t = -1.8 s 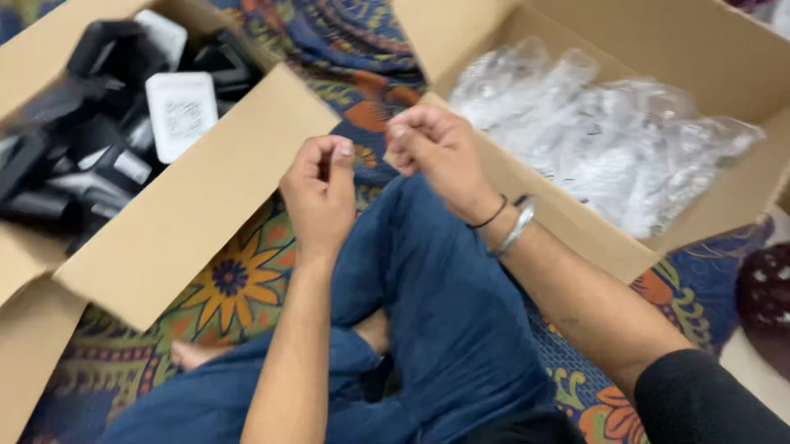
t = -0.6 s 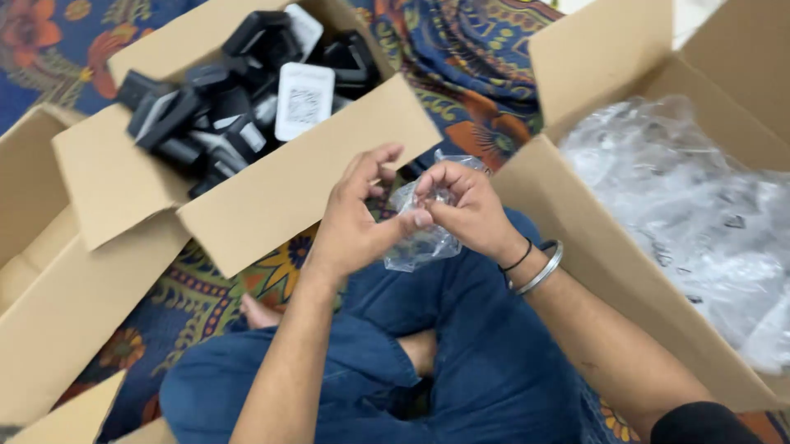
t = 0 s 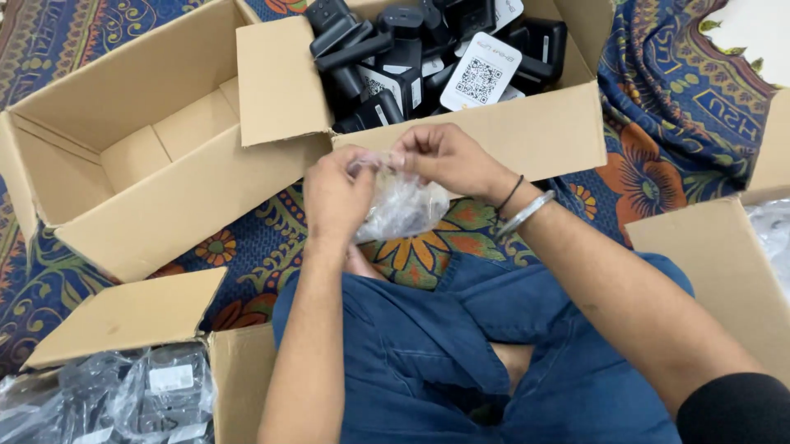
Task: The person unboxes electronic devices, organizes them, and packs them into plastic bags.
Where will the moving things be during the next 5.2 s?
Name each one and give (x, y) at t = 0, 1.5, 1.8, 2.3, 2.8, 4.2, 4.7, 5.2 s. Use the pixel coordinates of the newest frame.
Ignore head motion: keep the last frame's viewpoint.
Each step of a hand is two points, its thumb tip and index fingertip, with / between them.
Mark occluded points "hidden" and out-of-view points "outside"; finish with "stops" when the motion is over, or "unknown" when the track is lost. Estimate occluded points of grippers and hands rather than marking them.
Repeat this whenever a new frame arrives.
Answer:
clear plastic bag: (401, 203) (473, 209) (469, 214) (494, 225) (484, 264) (451, 266) (446, 254) (444, 258)
black QR payment device: hidden (513, 240) (475, 270) (496, 228) (481, 260) (453, 263) (448, 257) (444, 268)
left hand: (372, 162)/(370, 158) (455, 203)/(456, 207) (458, 208)/(453, 211) (559, 282)/(551, 279) (486, 259)/(484, 244) (427, 294)/(427, 293) (414, 229)/(413, 234) (431, 253)/(427, 251)
right hand: (398, 161)/(394, 162) (548, 262)/(526, 242) (495, 283)/(493, 260) (508, 265)/(498, 257) (515, 254)/(516, 247) (485, 274)/(484, 273) (493, 228)/(491, 219) (458, 241)/(456, 241)

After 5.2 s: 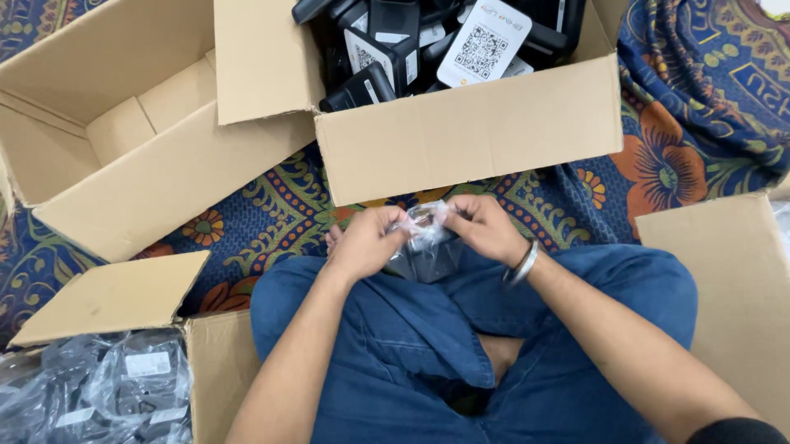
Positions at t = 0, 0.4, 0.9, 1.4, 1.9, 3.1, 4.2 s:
clear plastic bag: (426, 243) (438, 253) (438, 241) (176, 392) outside hidden hidden
black QR payment device: (426, 253) (440, 255) (439, 243) (175, 391) outside hidden hidden
left hand: (412, 237)/(409, 234) (411, 230)/(400, 218) (435, 241)/(416, 226) (106, 435)/(136, 408) outside (426, 156)/(427, 155) outside
right hand: (441, 226)/(440, 226) (448, 224)/(448, 219) (455, 193)/(436, 212) (206, 367)/(194, 298) outside (472, 150)/(458, 161) outside

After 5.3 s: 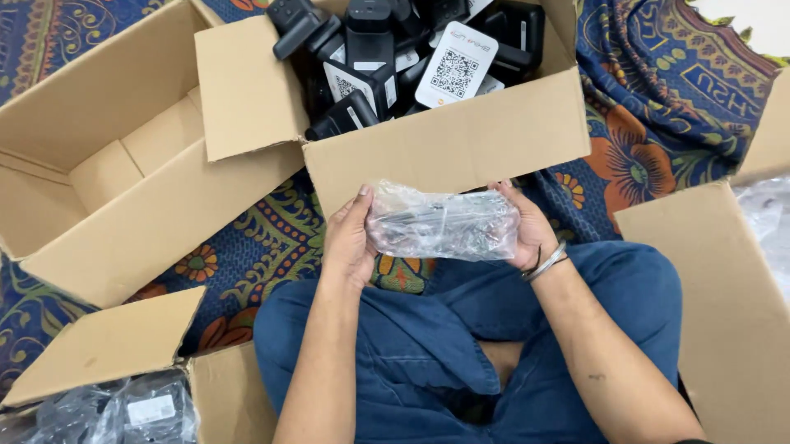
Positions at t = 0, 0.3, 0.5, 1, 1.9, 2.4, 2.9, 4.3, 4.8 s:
clear plastic bag: (442, 224) (408, 226) (426, 234) (433, 247) (426, 216) (420, 213) (414, 283) (394, 254) (401, 237)
black QR payment device: (456, 67) (456, 67) (456, 67) (456, 67) (454, 82) (458, 25) (415, 222) (451, 281) (454, 243)
left hand: (365, 188)/(380, 191) (372, 195)/(381, 203) (409, 205)/(414, 217) (415, 223)/(416, 210) (430, 179)/(427, 167) (394, 175)/(394, 183) (388, 195)/(412, 197) (397, 205)/(401, 209) (399, 220)/(405, 230)
right hand: (504, 184)/(496, 186) (491, 189)/(493, 187) (441, 236)/(440, 234) (454, 218)/(449, 221) (468, 79)/(491, 61) (501, 30)/(515, 6) (444, 264)/(440, 249) (473, 271)/(476, 253) (478, 246)/(471, 246)

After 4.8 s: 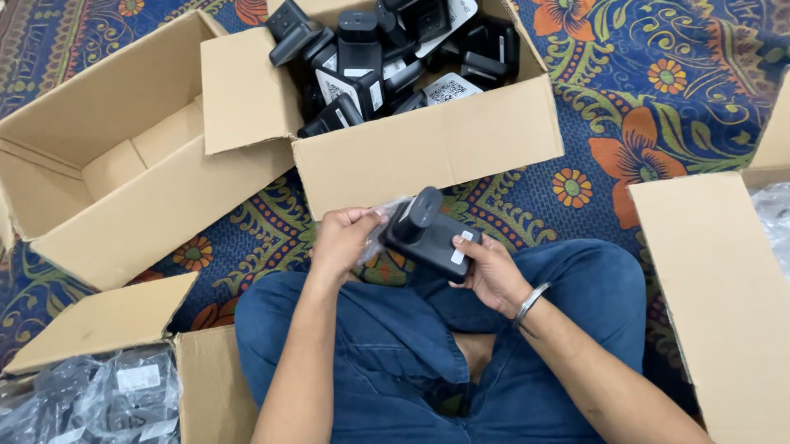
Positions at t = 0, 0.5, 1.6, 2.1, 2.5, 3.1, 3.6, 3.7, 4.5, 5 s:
clear plastic bag: (383, 228) (371, 223) (436, 270) (433, 261) (426, 259) (413, 243) (412, 253) (408, 259) (320, 270) (71, 421)
black QR payment device: (434, 237) (436, 252) (437, 274) (427, 261) (421, 263) (411, 255) (408, 251) (404, 252) (292, 293) outside
left hand: (381, 211)/(387, 221) (417, 237)/(417, 234) (418, 258)/(411, 249) (398, 307)/(397, 237) (414, 243)/(421, 245) (388, 222)/(386, 224) (392, 237)/(378, 243) (397, 255)/(374, 227) (255, 305)/(322, 307) (125, 427)/(108, 421)
right hand: (455, 238)/(450, 239) (443, 248)/(450, 243) (459, 250)/(460, 244) (491, 263)/(483, 263) (460, 273)/(452, 221) (446, 223)/(444, 232) (442, 261)/(446, 254) (440, 263)/(443, 255) (353, 281)/(343, 268) (127, 409)/(120, 376)

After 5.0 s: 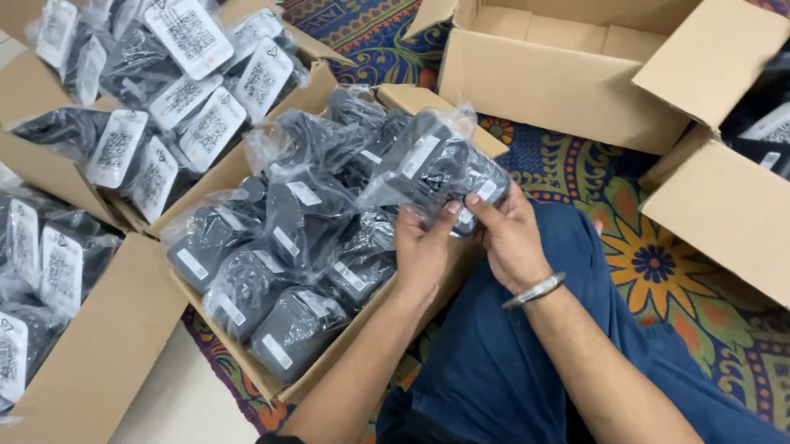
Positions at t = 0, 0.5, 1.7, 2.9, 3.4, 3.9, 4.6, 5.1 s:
clear plastic bag: (434, 166) (374, 162) hidden hidden hidden hidden hidden hidden
black QR payment device: (442, 169) (380, 159) hidden hidden hidden hidden hidden hidden
clear plastic bag: hidden hidden hidden hidden outside (738, 276) (693, 226) (670, 190)
left hand: (455, 204)/(447, 189) (347, 177)/(337, 166) (744, 179)/(745, 172) outside outside (731, 217)/(738, 215) (764, 248)/(752, 202) (673, 130)/(675, 139)
right hand: (466, 196)/(470, 171) (402, 136)/(393, 107) (727, 184)/(715, 185) outside outside (780, 339)/(769, 326) (737, 252)/(735, 244) outside

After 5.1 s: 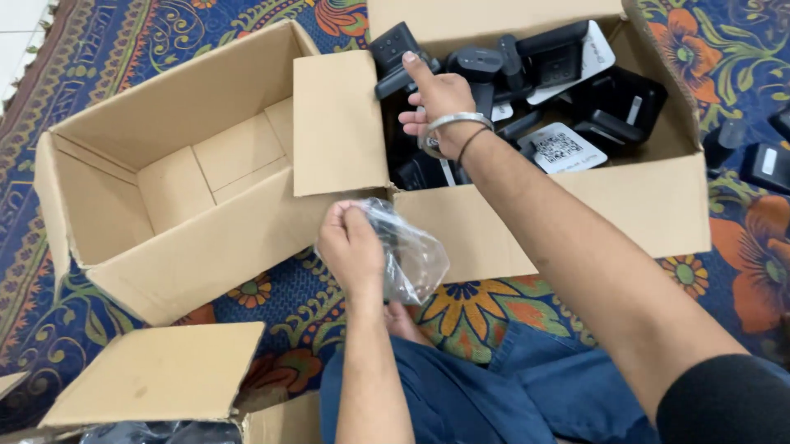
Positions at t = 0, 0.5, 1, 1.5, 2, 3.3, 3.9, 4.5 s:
clear plastic bag: (397, 253) (385, 233) (408, 294) (419, 300) (430, 365) (366, 344) (530, 281) (592, 261)
black QR payment device: (401, 59) (403, 63) (555, 300) (554, 354) (561, 336) (495, 421) (519, 349) (547, 347)
left hand: (351, 208)/(362, 207) (378, 185)/(371, 196) (461, 239)/(457, 236) (529, 292)/(517, 288) (557, 315)/(550, 290) (465, 361)/(461, 359) (515, 398)/(509, 382) (532, 344)/(540, 323)
right hand: (411, 54)/(416, 85) (413, 73)/(412, 80) (603, 290)/(557, 268) (559, 344)/(555, 322) (563, 341)/(565, 318) (505, 387)/(493, 383) (543, 348)/(518, 343) (563, 344)/(539, 345)

